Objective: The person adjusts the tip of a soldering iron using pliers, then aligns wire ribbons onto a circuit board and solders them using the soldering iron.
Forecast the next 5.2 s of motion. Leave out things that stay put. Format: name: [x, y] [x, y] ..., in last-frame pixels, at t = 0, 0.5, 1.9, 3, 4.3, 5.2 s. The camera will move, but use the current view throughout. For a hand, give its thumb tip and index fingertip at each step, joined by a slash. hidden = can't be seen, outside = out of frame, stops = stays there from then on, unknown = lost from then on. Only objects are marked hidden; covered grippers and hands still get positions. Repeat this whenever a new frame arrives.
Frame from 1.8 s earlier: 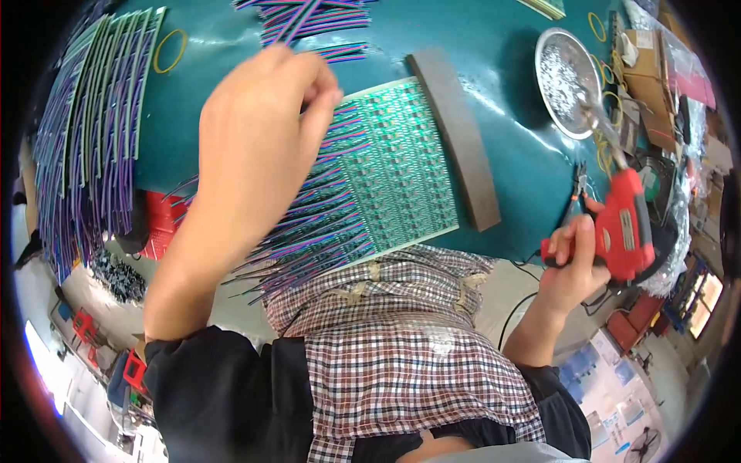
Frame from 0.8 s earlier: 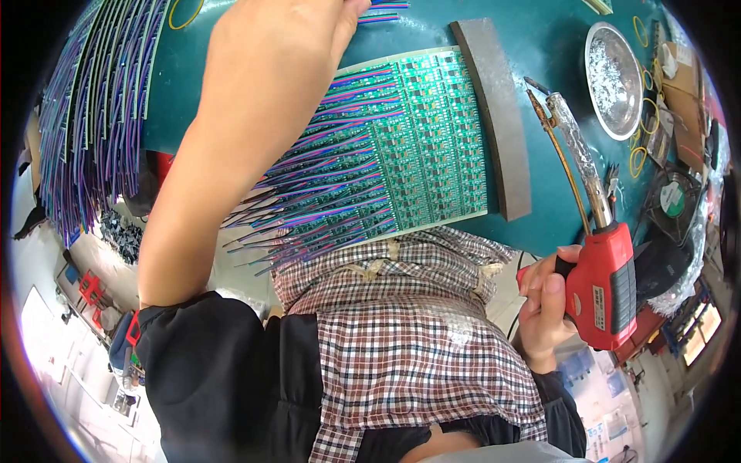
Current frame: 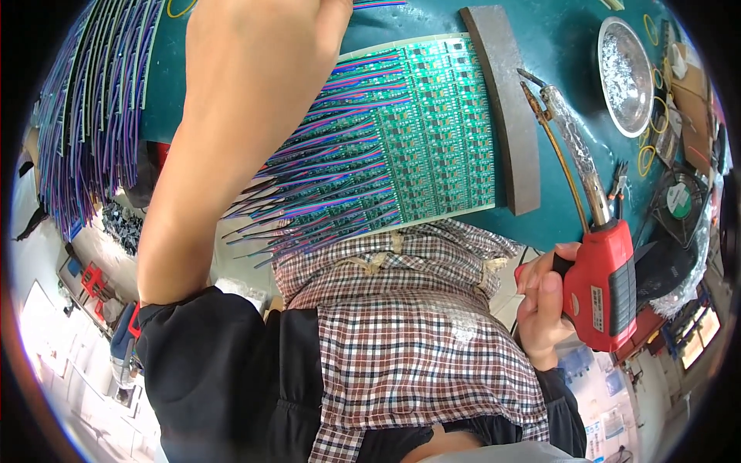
red soldering gun: [585, 251] [566, 250] [553, 234] [551, 236] [546, 240] [551, 245]
left hand: outside [392, 107]/[371, 105] [393, 101]/[371, 112] [394, 101]/[373, 112] [395, 103]/[373, 117] [399, 110]/[377, 117]

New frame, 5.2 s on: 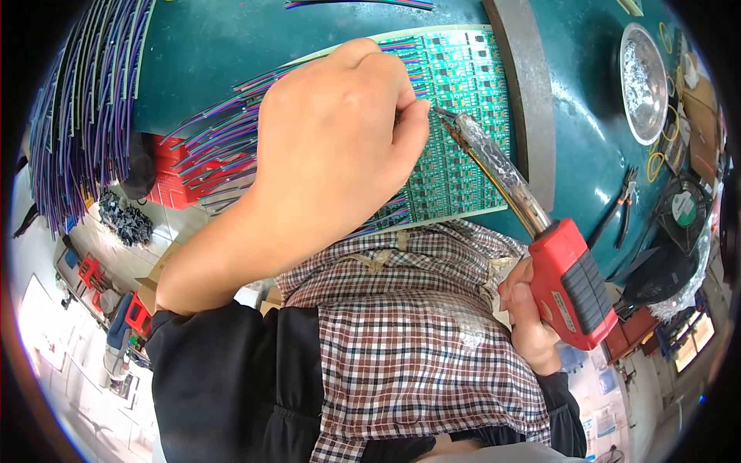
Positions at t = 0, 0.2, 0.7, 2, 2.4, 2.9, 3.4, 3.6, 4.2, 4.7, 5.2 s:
right hand: [506, 286]/[517, 287] [506, 283]/[515, 286] [510, 285]/[523, 277] [513, 286]/[523, 273] [506, 282]/[510, 265] [510, 278]/[516, 273] [507, 282]/[518, 277] [505, 283]/[516, 280] [506, 285]/[517, 281] [507, 286]/[516, 285] [505, 286]/[514, 288]

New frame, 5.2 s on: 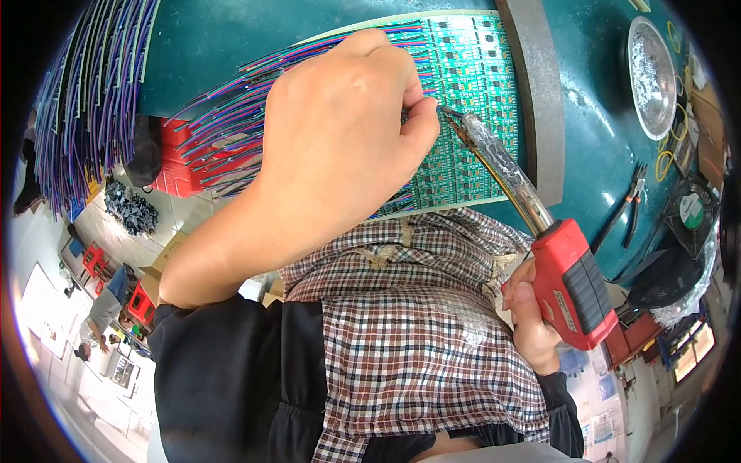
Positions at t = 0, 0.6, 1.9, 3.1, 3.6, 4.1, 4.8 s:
red soldering gun: [560, 249] [577, 250] [635, 216] [625, 248] [609, 258] [597, 267] [577, 258]
multicolored wire ribbon: hidden hidden hidden outside [402, 62] [403, 93] [398, 124]
left hand: [418, 101]/[393, 102] [422, 100]/[395, 105] outside outside [370, 47]/[393, 41] [401, 97]/[397, 90] [419, 112]/[396, 116]
right hand: [510, 284]/[520, 285] [520, 282]/[532, 275] [595, 228]/[588, 235] [578, 263]/[570, 271] [555, 287]/[551, 284] [541, 293]/[543, 287] [519, 291]/[527, 279]

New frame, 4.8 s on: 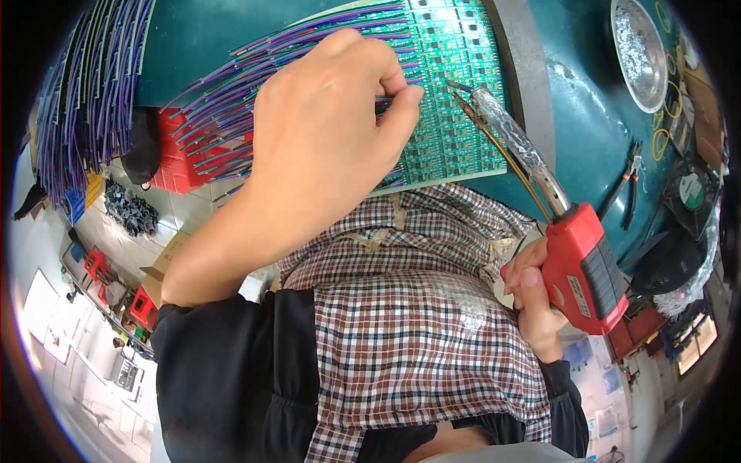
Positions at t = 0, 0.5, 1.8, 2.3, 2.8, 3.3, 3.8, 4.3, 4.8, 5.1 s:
red soldering gun: [575, 235] [564, 221] [565, 224] [570, 231] [564, 229] [571, 232] [563, 231] [572, 234] [578, 234] [571, 237]
left hand: [404, 90]/[381, 94] [406, 84]/[380, 95] [411, 84]/[384, 98] [410, 84]/[382, 98] [411, 87]/[386, 95] [412, 87]/[387, 96] [414, 88]/[389, 96] [415, 91]/[389, 96] [407, 81]/[388, 77] outside

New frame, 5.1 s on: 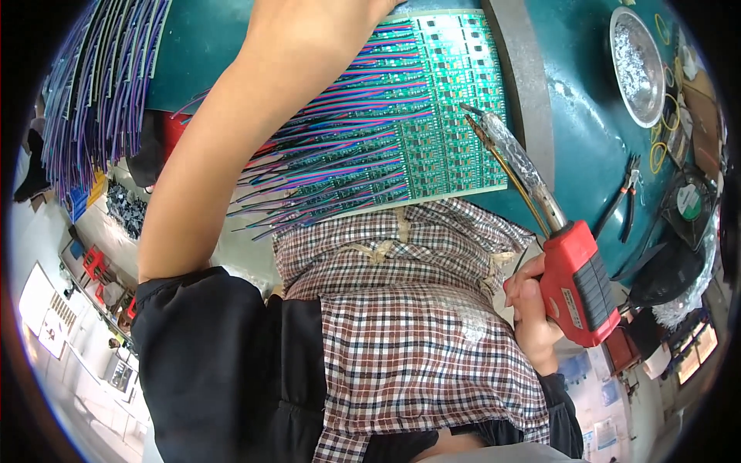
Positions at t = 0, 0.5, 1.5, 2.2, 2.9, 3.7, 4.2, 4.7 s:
red soldering gun: [571, 250] [574, 247] [559, 249] [553, 241] [560, 246] [555, 248] [555, 250] [563, 254]
left hand: outside outside [418, 117]/[397, 119] [419, 111]/[392, 120] [419, 112]/[393, 119] stops
right hand: [519, 280]/[523, 269] [522, 276]/[528, 268] [509, 287]/[519, 260] [507, 278]/[518, 271] [509, 282]/[522, 275] [507, 285]/[520, 277] [510, 286]/[515, 284] [511, 286]/[526, 282]

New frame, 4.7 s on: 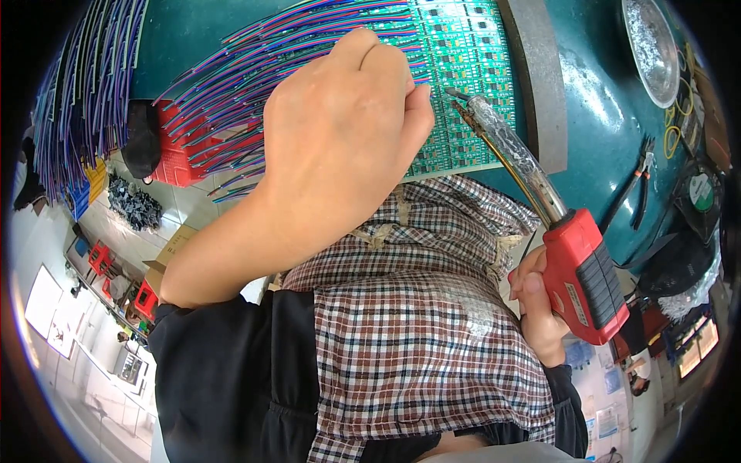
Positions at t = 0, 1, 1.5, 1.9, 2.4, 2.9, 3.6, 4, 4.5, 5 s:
red soldering gun: [573, 240] [578, 238] [566, 236] [570, 235] [694, 303] [688, 217] [645, 243] [620, 263] [567, 245] [561, 234]
multicolored wire ribbon: hidden hidden hidden hidden [380, 116] [359, 115] [359, 115] hidden hidden hidden
multicolored wire ribbon: hidden hidden hidden hidden outside outside outside [430, 34] [396, 115] hidden
right hand: [518, 274]/[534, 269] [523, 274]/[534, 269] [517, 274]/[525, 269] [515, 272]/[526, 265] [651, 269]/[654, 243] [644, 209]/[652, 188] [588, 258]/[602, 231] [562, 284]/[580, 249] [513, 284]/[521, 255] [514, 272]/[520, 263]

